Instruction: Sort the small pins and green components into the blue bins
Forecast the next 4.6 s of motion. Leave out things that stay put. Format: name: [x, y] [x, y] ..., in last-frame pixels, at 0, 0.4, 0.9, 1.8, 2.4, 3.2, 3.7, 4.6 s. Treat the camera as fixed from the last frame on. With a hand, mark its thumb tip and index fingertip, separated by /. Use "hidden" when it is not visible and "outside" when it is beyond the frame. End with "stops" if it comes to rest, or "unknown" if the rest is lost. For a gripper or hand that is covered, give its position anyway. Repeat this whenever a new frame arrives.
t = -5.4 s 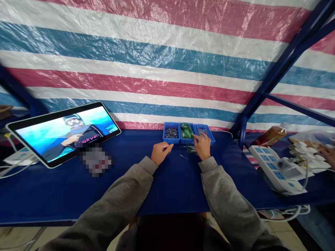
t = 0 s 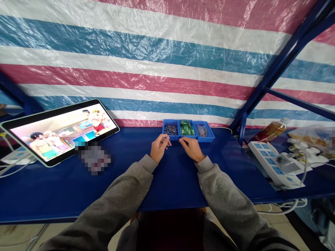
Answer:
left hand: [170, 138]/[170, 139] [172, 141]/[172, 139] [171, 140]/[172, 138] [171, 140]/[170, 142] [172, 141]/[171, 142] [173, 127]/[172, 129] [173, 129]/[171, 134] [172, 145]/[173, 145]
right hand: [179, 140]/[180, 145] [179, 140]/[178, 142] [176, 144]/[176, 146] [178, 141]/[178, 145] [179, 140]/[179, 144] [186, 136]/[184, 139] [186, 136]/[184, 139] [189, 148]/[193, 145]

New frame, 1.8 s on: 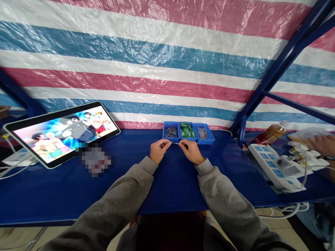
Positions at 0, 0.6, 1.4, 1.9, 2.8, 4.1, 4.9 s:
thin metal pin: [175, 144] [176, 143] hidden hidden hidden [181, 147] [176, 146]
left hand: [171, 142]/[170, 144] [172, 143]/[172, 144] [174, 129]/[173, 132] [174, 132]/[171, 136] [172, 147]/[174, 147] [172, 145]/[174, 146] [175, 147]/[174, 147]
right hand: [179, 143]/[179, 147] [179, 142]/[179, 146] [186, 138]/[184, 141] [186, 138]/[184, 141] [190, 150]/[194, 148] [182, 145]/[183, 145] [178, 144]/[180, 146]

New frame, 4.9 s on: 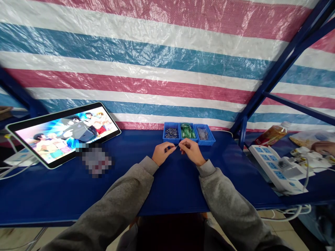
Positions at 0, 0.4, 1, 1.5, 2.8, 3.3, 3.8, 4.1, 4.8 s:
left hand: [176, 148]/[175, 148] [176, 148]/[175, 149] [174, 146]/[173, 147] [174, 145]/[173, 146] [171, 141]/[168, 143] [174, 144]/[174, 140] [174, 144]/[174, 141] [174, 142]/[170, 150] [169, 144]/[171, 146]
right hand: [179, 144]/[180, 147] [179, 144]/[180, 147] [178, 145]/[179, 146] [180, 142]/[181, 147] [181, 143]/[180, 147] [181, 144]/[180, 145] [176, 148]/[178, 150] [181, 142]/[182, 150] [189, 146]/[198, 146]

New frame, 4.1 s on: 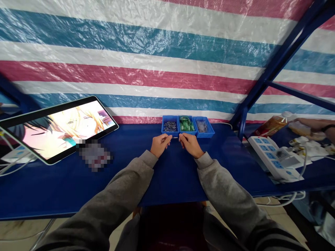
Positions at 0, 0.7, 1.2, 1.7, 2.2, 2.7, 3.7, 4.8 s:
small green component packet: hidden [189, 143] [189, 143] [186, 143] [179, 144] [176, 144] [175, 141] [175, 139]
left hand: [172, 136]/[169, 143] [168, 138]/[169, 139] [169, 139]/[170, 140] [170, 140]/[172, 141] [171, 141]/[175, 137] [177, 148]/[176, 141] [175, 142]/[173, 143] [175, 142]/[174, 142]
right hand: [180, 135]/[181, 143] [188, 139]/[197, 138] [190, 142]/[193, 141] [187, 145]/[189, 144] [182, 145]/[181, 147] [179, 144]/[179, 147] [177, 138]/[177, 141] [177, 139]/[176, 140]

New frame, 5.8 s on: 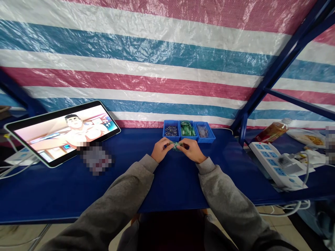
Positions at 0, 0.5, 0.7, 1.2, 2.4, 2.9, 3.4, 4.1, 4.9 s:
small green component packet: [176, 146] [197, 125] [194, 122] hidden hidden hidden hidden hidden hidden
right hand: [176, 145]/[179, 149] [199, 126]/[196, 125] [198, 124]/[196, 125] [185, 137]/[184, 138] [180, 146]/[179, 147] [180, 142]/[180, 146] [178, 143]/[179, 143] [180, 141]/[180, 147] [179, 142]/[180, 147]

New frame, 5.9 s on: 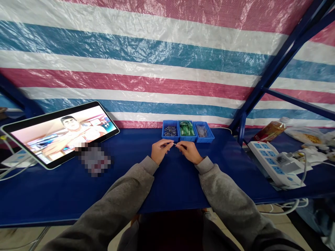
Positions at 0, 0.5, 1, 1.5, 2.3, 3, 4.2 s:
right hand: [176, 145]/[176, 149] [181, 140]/[179, 144] [181, 140]/[179, 145] [178, 144]/[177, 145] [179, 142]/[180, 145] [177, 144]/[177, 149] [175, 147]/[175, 147]

